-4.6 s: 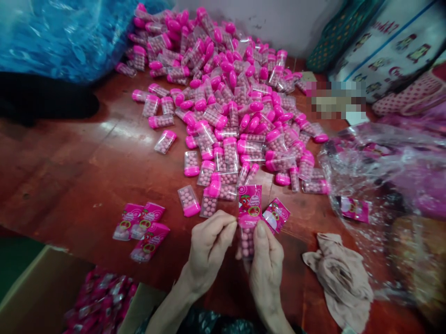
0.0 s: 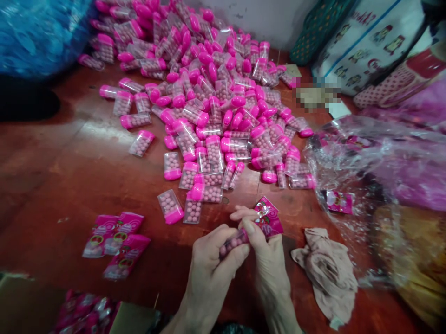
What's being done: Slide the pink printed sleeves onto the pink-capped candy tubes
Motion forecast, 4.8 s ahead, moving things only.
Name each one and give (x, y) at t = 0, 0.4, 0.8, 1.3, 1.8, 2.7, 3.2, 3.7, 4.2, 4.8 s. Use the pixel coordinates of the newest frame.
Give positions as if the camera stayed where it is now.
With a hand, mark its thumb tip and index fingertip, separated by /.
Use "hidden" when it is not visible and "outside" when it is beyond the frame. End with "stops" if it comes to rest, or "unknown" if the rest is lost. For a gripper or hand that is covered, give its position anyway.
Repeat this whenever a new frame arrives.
pink-capped clear candy tube: (236, 241) (240, 227) (252, 237) (243, 243) (240, 237) (239, 229) (240, 227) (237, 230) (240, 228) (244, 224)
pink printed sleeve: (268, 219) (268, 210) (256, 202) (253, 210) (250, 208) (239, 200) (241, 197) (239, 202) (244, 201) (256, 205)
left hand: (246, 243)/(244, 253) (246, 232)/(245, 212) (247, 245)/(253, 219) (236, 230)/(249, 234) (234, 223)/(236, 236) (219, 219)/(222, 231) (227, 214)/(233, 222) (225, 216)/(220, 234) (224, 215)/(224, 231) (244, 221)/(251, 214)
right hand: (244, 220)/(238, 220) (263, 220)/(248, 212) unknown

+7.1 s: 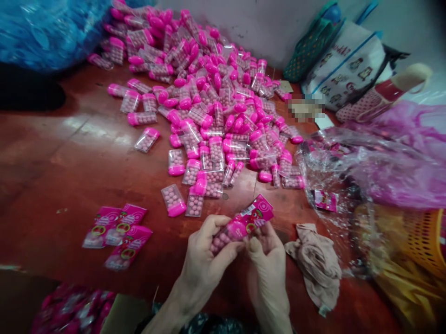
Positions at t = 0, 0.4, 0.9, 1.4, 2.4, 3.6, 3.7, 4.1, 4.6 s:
pink-capped clear candy tube: (227, 237) (235, 233) (251, 230) (261, 225) (260, 226) (255, 232) (256, 232) (254, 222) (251, 236)
pink printed sleeve: (254, 216) (268, 217) (290, 220) (296, 219) (279, 194) (263, 194) (264, 194) (248, 187) (236, 204)
left hand: (239, 244)/(234, 231) (238, 239)/(238, 243) (251, 236)/(253, 239) (259, 231)/(260, 226) (244, 221)/(254, 217) (247, 222)/(249, 233) (243, 217)/(250, 225) (247, 200)/(246, 195) (252, 219)/(263, 216)
right hand: (249, 234)/(255, 217) (244, 224)/(244, 220) (258, 225)/(255, 215) (249, 221)/(245, 208) (272, 217)/(256, 219) (265, 218)/(245, 236) (266, 218)/(246, 237) (246, 227)/(240, 225) (244, 239)/(233, 232)

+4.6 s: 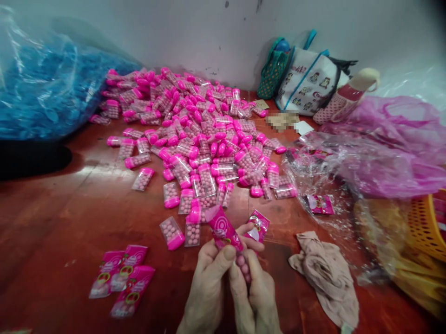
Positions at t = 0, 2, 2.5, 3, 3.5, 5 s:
pink-capped clear candy tube: (240, 261) (220, 243) (227, 245) (232, 243) (237, 245) (246, 259)
pink printed sleeve: (224, 230) (219, 210) (228, 211) (238, 214) (258, 225) (260, 239)
left hand: (237, 244)/(247, 240) (224, 231)/(226, 236) (228, 229)/(231, 245) (238, 238)/(239, 234) (244, 249)/(248, 240) (256, 249)/(257, 248)

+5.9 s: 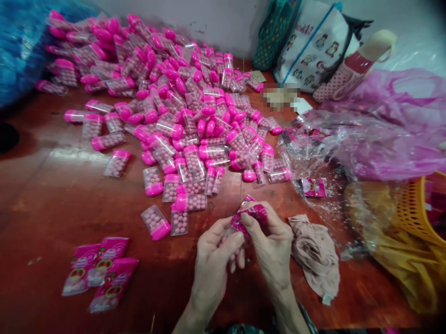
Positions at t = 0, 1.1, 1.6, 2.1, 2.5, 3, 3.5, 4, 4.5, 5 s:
pink-capped clear candy tube: (231, 237) (237, 236) (221, 237) (216, 231) (218, 226) (222, 238) (224, 261) (232, 246) (274, 242) hidden
pink printed sleeve: (249, 217) (244, 217) (240, 218) (258, 213) (251, 208) (248, 212) (248, 203) (248, 203) (248, 203) (251, 207)
left hand: (242, 232)/(244, 224) (237, 225)/(237, 210) (230, 221)/(239, 215) (222, 220)/(230, 212) (218, 213)/(225, 208) (220, 220)/(225, 216) (224, 237)/(226, 231) (227, 232)/(231, 234) (244, 203)/(243, 192) (254, 202)/(251, 200)
right hand: (246, 214)/(242, 216) (244, 208)/(243, 216) (244, 212)/(240, 219) (264, 208)/(258, 214) (255, 206)/(251, 207) (245, 218)/(253, 210) (204, 283)/(222, 229) (224, 259)/(231, 226) (277, 236)/(274, 226) (263, 222)/(259, 220)

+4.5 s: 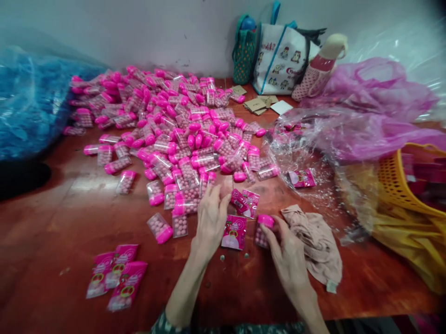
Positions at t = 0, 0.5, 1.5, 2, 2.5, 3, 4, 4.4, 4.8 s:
pink-capped clear candy tube: (263, 231) hidden hidden hidden hidden (260, 213) stops
pink printed sleeve: (238, 199) (241, 203) (239, 209) (237, 211) (236, 212) (229, 219) (242, 225) (230, 221) (234, 220)
left hand: (231, 199)/(229, 190) (243, 198)/(241, 197) (231, 203)/(221, 183) (232, 211)/(218, 188) (226, 211)/(212, 188) (217, 208)/(208, 189) (228, 218)/(223, 194) (217, 213)/(209, 196) (219, 218)/(209, 196)
right hand: (266, 226)/(265, 218) (252, 214)/(250, 214) (252, 215)/(246, 220) (254, 210)/(247, 215) (248, 224)/(245, 229) (244, 231)/(241, 237) (259, 224)/(241, 214) (269, 218)/(256, 206) (259, 223)/(257, 217)

